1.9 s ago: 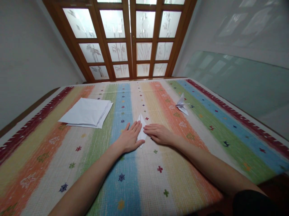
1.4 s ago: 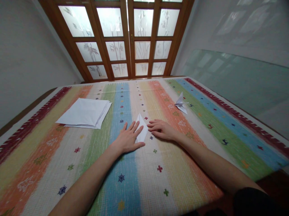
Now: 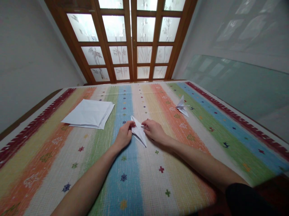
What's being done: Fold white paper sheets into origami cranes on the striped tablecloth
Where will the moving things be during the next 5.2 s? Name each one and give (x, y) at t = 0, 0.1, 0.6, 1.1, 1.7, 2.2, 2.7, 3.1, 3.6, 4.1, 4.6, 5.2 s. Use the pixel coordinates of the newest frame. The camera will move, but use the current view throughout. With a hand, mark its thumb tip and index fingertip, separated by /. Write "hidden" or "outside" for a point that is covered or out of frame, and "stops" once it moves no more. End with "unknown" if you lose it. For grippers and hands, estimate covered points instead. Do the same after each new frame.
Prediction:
partly folded white origami paper: (139, 131) (141, 130) (141, 130) (142, 130) (142, 137) (139, 135) (144, 125) (142, 126) (144, 130) stops
left hand: (130, 131)/(136, 125) (129, 132)/(137, 128) (139, 132)/(138, 133) (141, 136)/(139, 132) (134, 130)/(139, 131) (136, 130)/(137, 131) (134, 130)/(139, 124) (140, 127)/(138, 123) (141, 136)/(142, 131) (141, 133)/(139, 135) (140, 133)/(137, 135) (136, 133)/(131, 135)
right hand: (145, 129)/(142, 127) (147, 127)/(144, 126) (146, 132)/(146, 134) (150, 128)/(149, 131) (152, 128)/(146, 121) (151, 132)/(145, 132) (148, 128)/(149, 123) (148, 130)/(153, 114) (147, 135)/(146, 136) (148, 132)/(150, 135) stops

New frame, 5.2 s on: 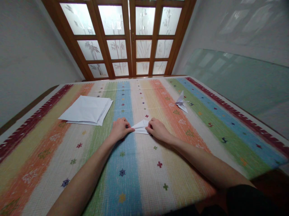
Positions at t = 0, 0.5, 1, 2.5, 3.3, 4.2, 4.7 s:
left hand: (134, 129)/(130, 131) (132, 124)/(132, 121) (151, 148)/(146, 128) (152, 146)/(143, 130) (152, 146)/(142, 130) stops
right hand: (147, 127)/(150, 131) (147, 127)/(150, 131) (150, 128)/(153, 128) (144, 123)/(142, 125) (142, 126)/(141, 128) (143, 127)/(140, 129) (143, 129)/(142, 130)

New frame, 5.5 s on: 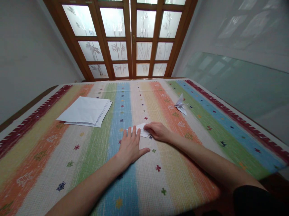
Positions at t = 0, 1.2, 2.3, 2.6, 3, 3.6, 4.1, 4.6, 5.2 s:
left hand: (150, 149)/(140, 130) (137, 131)/(138, 127) (138, 133)/(141, 132) (140, 135)/(139, 135) (138, 132)/(136, 132) (136, 129)/(133, 131) (131, 130)/(127, 133) (123, 129)/(123, 130) (151, 151)/(142, 129)
right hand: (149, 129)/(144, 128) (145, 124)/(143, 123) (144, 133)/(143, 134) (146, 135)/(145, 138) (146, 131)/(147, 135) stops

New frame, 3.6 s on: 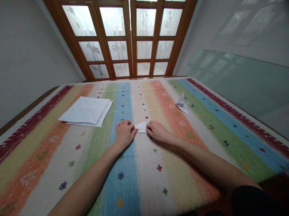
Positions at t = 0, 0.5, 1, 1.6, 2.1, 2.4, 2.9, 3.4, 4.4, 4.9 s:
left hand: (137, 129)/(134, 131) (132, 130)/(128, 132) (124, 128)/(124, 130) (152, 151)/(143, 129) stops
right hand: (146, 129)/(148, 133) (146, 129)/(148, 133) (146, 129)/(149, 133) (147, 129)/(149, 133) (149, 131)/(152, 131) (145, 125)/(143, 122) (145, 127)/(144, 131) stops

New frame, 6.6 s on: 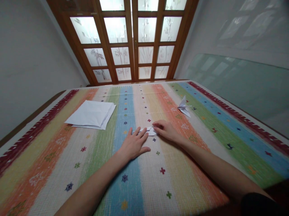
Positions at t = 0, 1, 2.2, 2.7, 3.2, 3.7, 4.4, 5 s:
partly folded white origami paper: (149, 131) (144, 126) (140, 130) (146, 134) stops
left hand: (151, 150)/(149, 135) (138, 126)/(135, 120) (140, 127)/(139, 126) (140, 130)/(139, 127) (144, 138)/(145, 137) (144, 138)/(145, 137) (144, 137)/(143, 137) (144, 138)/(143, 136)
right hand: (154, 128)/(151, 126) (145, 127)/(149, 125) (143, 132)/(146, 124) (148, 129)/(148, 132) (146, 129)/(145, 131) (146, 131)/(146, 133) (148, 133)/(147, 134) (149, 130)/(148, 131)

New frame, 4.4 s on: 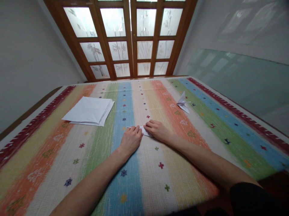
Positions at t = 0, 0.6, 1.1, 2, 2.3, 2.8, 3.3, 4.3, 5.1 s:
partly folded white origami paper: (144, 131) (145, 131) (145, 131) (145, 132) (146, 132) (146, 131) (145, 131) (144, 131) (149, 127)
left hand: (143, 133)/(142, 133) (142, 134)/(141, 132) (143, 134)/(140, 133) (140, 134)/(141, 132) (140, 134)/(142, 131) (144, 133)/(142, 133) (142, 131)/(140, 130) (139, 131)/(134, 133) (143, 133)/(145, 126)
right hand: (146, 129)/(146, 130) (148, 126)/(147, 127) (148, 129)/(150, 132) (149, 129)/(150, 131) (149, 129)/(150, 132) (150, 126)/(149, 128) (148, 129)/(146, 130) (149, 131)/(147, 131) (160, 115)/(159, 112)

